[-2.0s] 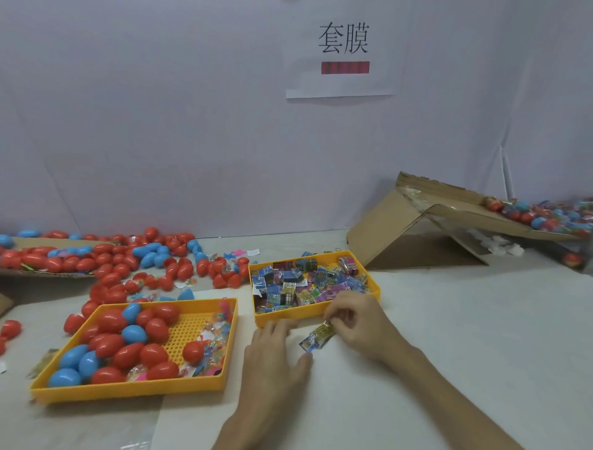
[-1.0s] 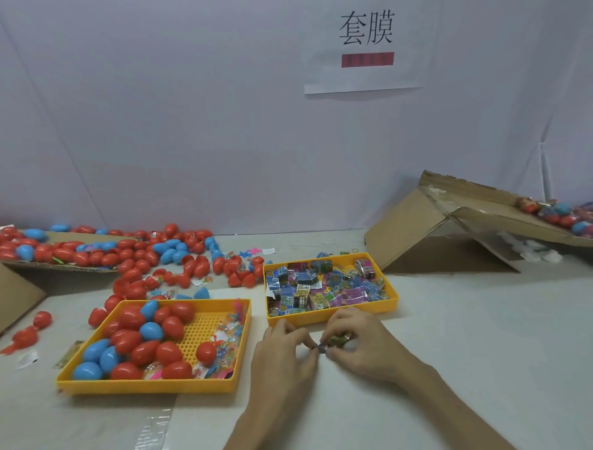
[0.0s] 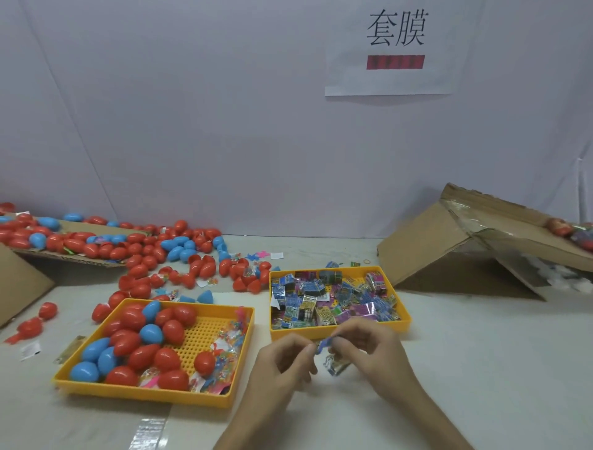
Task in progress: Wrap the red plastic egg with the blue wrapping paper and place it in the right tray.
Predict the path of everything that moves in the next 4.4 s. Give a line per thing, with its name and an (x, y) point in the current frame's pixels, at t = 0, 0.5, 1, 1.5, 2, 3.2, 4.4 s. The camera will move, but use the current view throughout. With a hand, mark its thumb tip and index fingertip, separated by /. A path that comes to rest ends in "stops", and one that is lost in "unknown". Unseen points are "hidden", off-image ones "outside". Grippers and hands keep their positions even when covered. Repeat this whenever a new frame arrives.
red plastic egg: (205, 363) (202, 361) (200, 359) (309, 316) (310, 343) (308, 342) (307, 347)
blue wrapper sleeve: (323, 344) (334, 326) (331, 331) (339, 329) (340, 334) (349, 334) (325, 323)
left hand: (315, 345)/(319, 355) (259, 326)/(270, 323) (211, 359)/(219, 341) (325, 316)/(320, 309) (337, 329)/(337, 345) (340, 341)/(339, 338) (333, 332)/(319, 341)
right hand: (331, 340)/(330, 338) (343, 331)/(343, 328) (338, 333)/(343, 335) (343, 328)/(341, 328) (350, 333)/(336, 329) (355, 334)/(342, 315) (330, 341)/(331, 330)

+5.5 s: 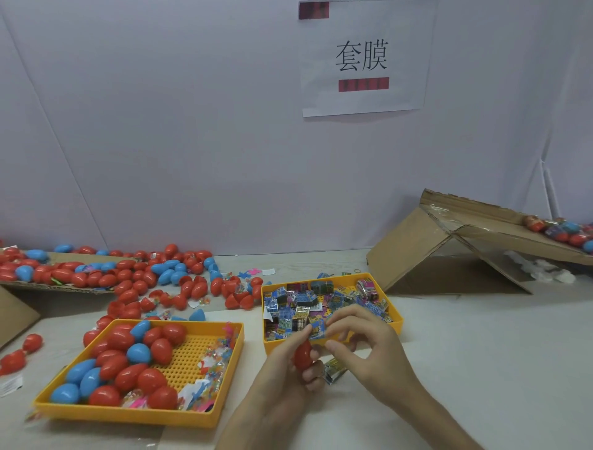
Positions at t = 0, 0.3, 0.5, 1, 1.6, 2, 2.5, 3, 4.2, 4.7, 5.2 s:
red plastic egg: (303, 355) (302, 353) (304, 348) (323, 342) (320, 337) (321, 339) (318, 341) (320, 346) (323, 337) (324, 332) (324, 330)
blue wrapper sleeve: (318, 328) (322, 326) (324, 330) (338, 318) (338, 325) (336, 328) (330, 338) (331, 343) (321, 322) (321, 317) (321, 317)
left hand: (318, 327)/(317, 348) (303, 318)/(318, 337) (305, 334)/(321, 330) (324, 344)/(333, 326) (331, 342)/(323, 314) (336, 346)/(330, 322) (333, 349)/(320, 321) (336, 355)/(328, 336) (318, 334)/(319, 328) stops
right hand: (327, 341)/(323, 339) (331, 331)/(329, 333) (331, 332)/(325, 328) (340, 322)/(342, 325) (342, 326)/(339, 321) (338, 335)/(340, 322) (334, 337)/(333, 336) (334, 339)/(333, 340) (321, 346)/(320, 320) (324, 341)/(327, 310) (332, 339)/(331, 317)

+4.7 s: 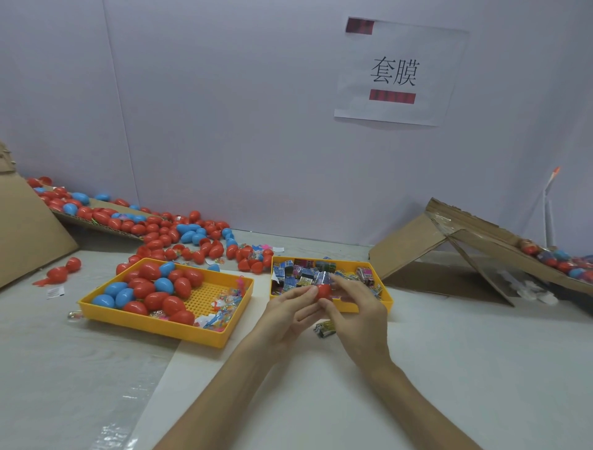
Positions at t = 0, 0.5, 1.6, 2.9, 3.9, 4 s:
left hand: (318, 289)/(322, 288) (321, 291)/(322, 289) (318, 285)/(327, 287) (324, 279)/(340, 286) (320, 278)/(334, 284) (323, 280)/(332, 285)

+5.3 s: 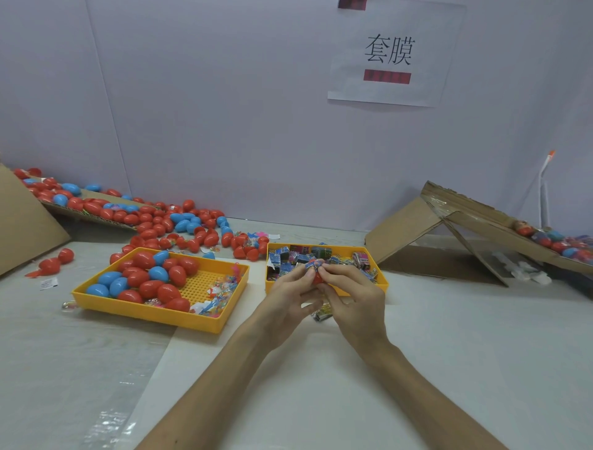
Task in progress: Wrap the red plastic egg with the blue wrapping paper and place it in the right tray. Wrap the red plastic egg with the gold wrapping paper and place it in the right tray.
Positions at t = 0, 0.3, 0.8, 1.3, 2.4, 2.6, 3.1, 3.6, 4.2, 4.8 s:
red plastic egg: (317, 275) (316, 275) (314, 274) (313, 274) (316, 282) (330, 273) (318, 267) (484, 212) hidden hidden
blue wrapper sleeve: (316, 266) (314, 267) (314, 268) (315, 276) (319, 281) (334, 273) (320, 270) (482, 212) hidden hidden
red plastic egg: (177, 275) (177, 275) (177, 275) (177, 275) (177, 275) (177, 275) (177, 275) (177, 275) (177, 275) (194, 262)
left hand: (320, 271)/(329, 269) (318, 272)/(331, 268) (316, 275)/(328, 270) (313, 269)/(327, 262) (312, 273)/(323, 281) (306, 279)/(313, 279) (255, 256)/(262, 252) (272, 261)/(280, 259) (240, 260)/(238, 243) (215, 282)/(209, 266)
right hand: (324, 282)/(323, 267) (324, 282)/(321, 266) (322, 284)/(322, 268) (319, 281)/(319, 271) (324, 276)/(327, 276) (340, 263)/(333, 274) (328, 265)/(319, 261) (371, 241)/(359, 239) (314, 315)/(312, 309) (313, 311)/(315, 304)

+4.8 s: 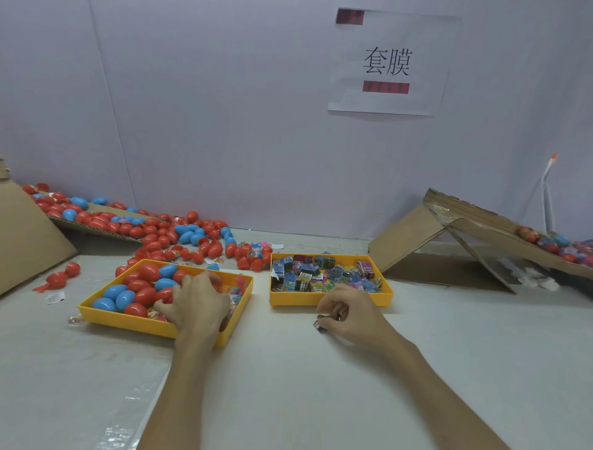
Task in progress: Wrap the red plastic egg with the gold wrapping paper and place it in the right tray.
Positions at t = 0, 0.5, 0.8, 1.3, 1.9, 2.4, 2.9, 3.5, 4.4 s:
red plastic egg: (199, 275) (212, 264) (248, 262) (299, 322) (300, 323) (298, 320) (300, 321) (300, 323) (299, 317)
left hand: (219, 294)/(214, 278) (224, 258)/(212, 244) (256, 256)/(262, 249) (328, 330)/(327, 310) (329, 327)/(325, 312) (330, 325)/(324, 310) (325, 322)/(322, 309) (328, 328)/(329, 312) (336, 319)/(315, 308)
right hand: (318, 322)/(319, 315) (328, 314)/(320, 308) (328, 319)/(321, 306) (323, 325)/(317, 312) (320, 327)/(312, 319) (319, 321)/(317, 320) (322, 320)/(320, 324) (322, 315)/(318, 321) (324, 310)/(320, 315)

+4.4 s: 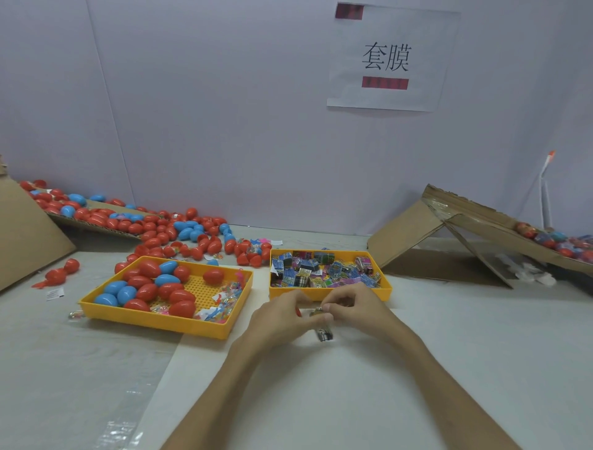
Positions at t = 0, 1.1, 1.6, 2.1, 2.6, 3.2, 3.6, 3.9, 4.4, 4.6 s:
gold wrapper sleeve: (320, 317) (316, 300) (333, 288) (342, 288) (336, 285) (326, 294) (356, 276) (352, 272) (331, 282) (324, 302)
red plastic egg: (298, 312) (295, 299) (294, 302) (299, 311) (300, 308) (302, 303) (300, 300) (299, 298) hidden hidden
green-gold wrapper sleeve: hidden hidden (309, 290) (319, 311) (321, 320) (321, 320) (321, 320) (321, 320) (317, 317) (315, 316)
purple wrapper sleeve: hidden hidden hidden (313, 301) (309, 298) (319, 290) (343, 267) hidden hidden hidden
left hand: (335, 313)/(315, 303) (313, 296)/(310, 312) (314, 294)/(311, 310) (325, 308)/(311, 322) (312, 303)/(307, 309) (315, 296)/(313, 302) (313, 292)/(316, 286) (315, 289)/(315, 289) (315, 316)/(316, 308) (313, 321)/(315, 306)
right hand: (323, 305)/(319, 310) (320, 304)/(317, 309) (336, 277)/(337, 286) (339, 272)/(342, 283) (336, 277)/(337, 280) (326, 292)/(327, 291) (348, 273)/(347, 272) (355, 267)/(353, 268) (336, 278)/(336, 279) (324, 302)/(324, 299)

